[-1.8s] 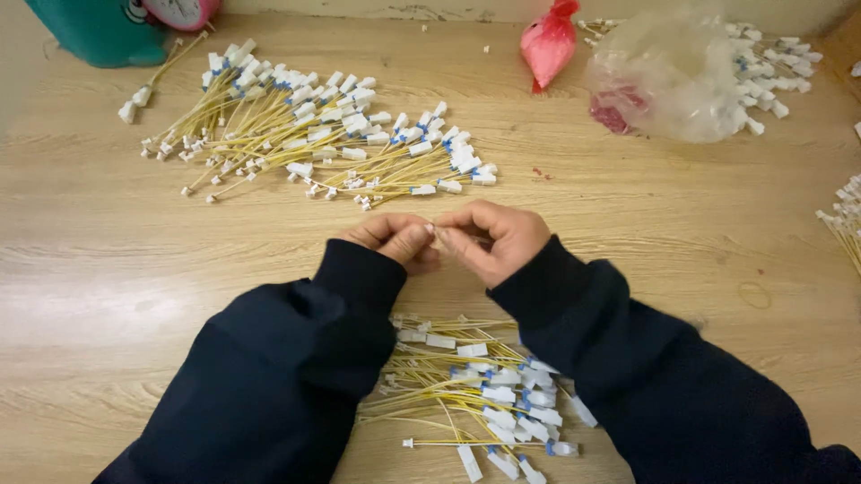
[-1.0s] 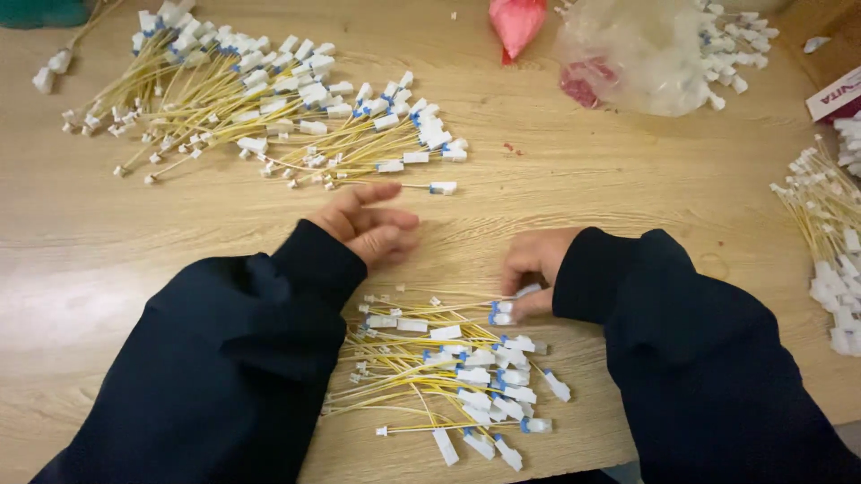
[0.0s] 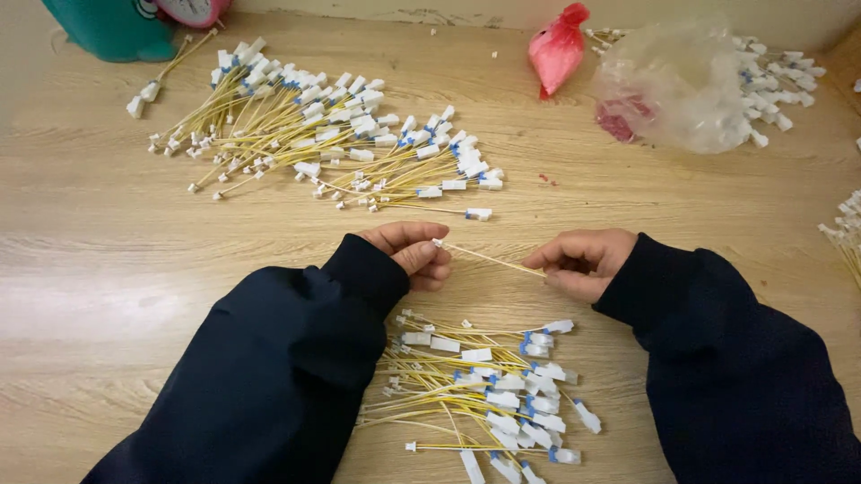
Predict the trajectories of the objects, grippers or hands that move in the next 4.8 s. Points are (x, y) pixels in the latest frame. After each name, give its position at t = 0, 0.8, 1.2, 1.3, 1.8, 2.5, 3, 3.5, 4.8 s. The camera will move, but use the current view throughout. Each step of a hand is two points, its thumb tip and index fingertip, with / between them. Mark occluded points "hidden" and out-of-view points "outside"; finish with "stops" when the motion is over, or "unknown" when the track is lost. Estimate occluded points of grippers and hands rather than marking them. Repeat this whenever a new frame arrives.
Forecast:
yellow wire with white connectors: (498, 261) (489, 257) (490, 253) (489, 254) (490, 256) hidden hidden (474, 248) (474, 246)
left hand: (434, 248)/(441, 230) (425, 244)/(424, 234) (422, 239)/(422, 234) (423, 239)/(423, 234) (425, 244)/(426, 237) (442, 247)/(446, 242) (437, 239)/(437, 244) (428, 233)/(431, 234) (424, 231)/(430, 231)
right hand: (549, 278)/(533, 263) (566, 183)/(558, 170) (559, 185)/(550, 182) (556, 187)/(550, 183) (553, 189)/(559, 189) (448, 222)/(450, 234) (441, 225)/(442, 237) (436, 234)/(431, 224) (444, 239)/(440, 233)

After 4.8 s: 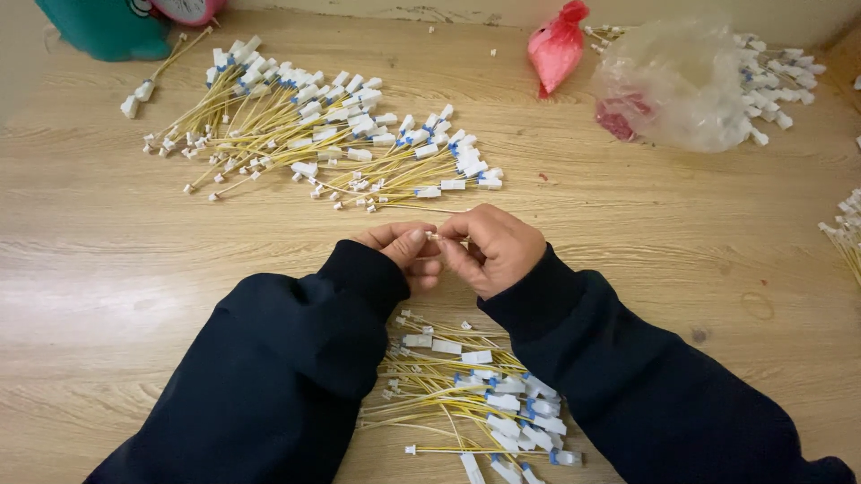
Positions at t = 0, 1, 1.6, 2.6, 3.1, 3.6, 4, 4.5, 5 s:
yellow wire with white connectors: (474, 247) hidden (477, 254) (477, 251) (453, 213) (432, 200) stops
yellow wire with white connectors: (485, 330) (485, 330) (485, 330) (485, 330) (485, 330) (485, 330) (492, 326) (508, 256) (514, 246)
left hand: (423, 232)/(430, 231) (430, 244)/(435, 243) (429, 242)/(436, 242) (433, 247)/(439, 244) (405, 213)/(398, 211) (387, 217)/(365, 179) (370, 207)/(336, 169) (418, 226)/(448, 231) (431, 249)/(442, 235)
right hand: (444, 240)/(440, 234) (441, 245)/(434, 247) (445, 242)/(434, 242) (445, 244)/(440, 235) (468, 229)/(462, 224) (526, 351)/(522, 319) (562, 324)/(552, 312) (591, 253)/(589, 237) (593, 237)/(589, 225)

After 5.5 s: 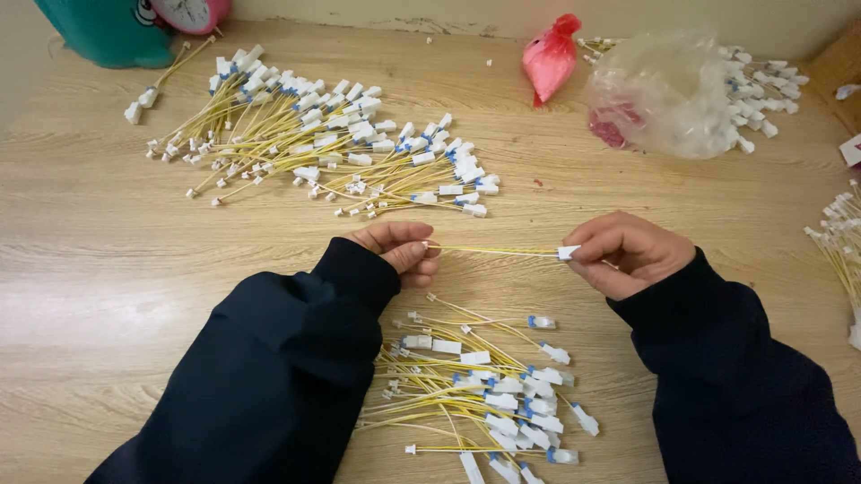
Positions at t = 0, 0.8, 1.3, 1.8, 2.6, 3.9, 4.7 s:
yellow wire with white connectors: (500, 251) (481, 255) (487, 261) (487, 258) (487, 254) hidden (488, 240)
left hand: (423, 247)/(428, 237) (424, 253)/(421, 240) (429, 255)/(428, 244) (441, 254)/(447, 256) (434, 242)/(438, 248) (430, 252)/(433, 253) (434, 246)/(438, 240)
right hand: (570, 263)/(578, 254) (542, 187)/(544, 178) (535, 190)/(543, 190) (448, 255)/(449, 249) (442, 252)/(442, 239) (437, 258)/(429, 249) (457, 240)/(457, 234)

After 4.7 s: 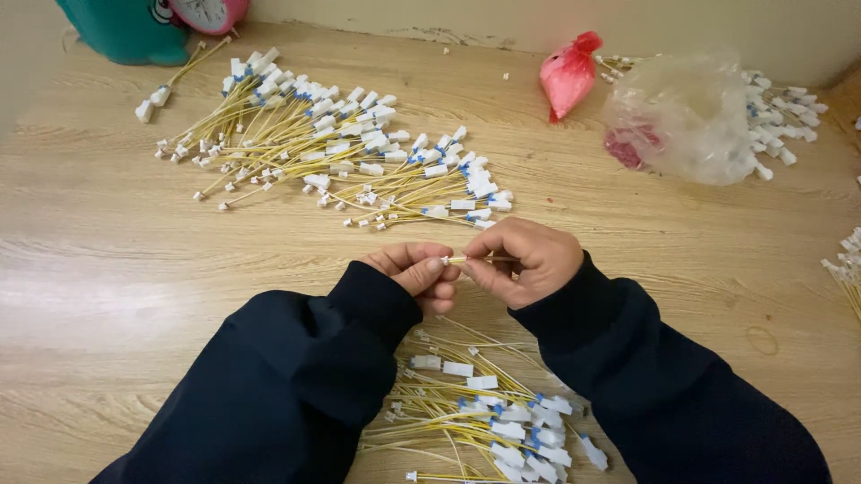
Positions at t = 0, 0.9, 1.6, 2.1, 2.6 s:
yellow wire with white connectors: (498, 259) (492, 274) (490, 282) (494, 270) (488, 281)
left hand: (442, 262)/(447, 256) (449, 267)/(449, 273) stops
right hand: (468, 259)/(467, 254) (459, 271)/(458, 271) (450, 276)/(445, 272) (457, 270)/(452, 259) (455, 269)/(445, 269)

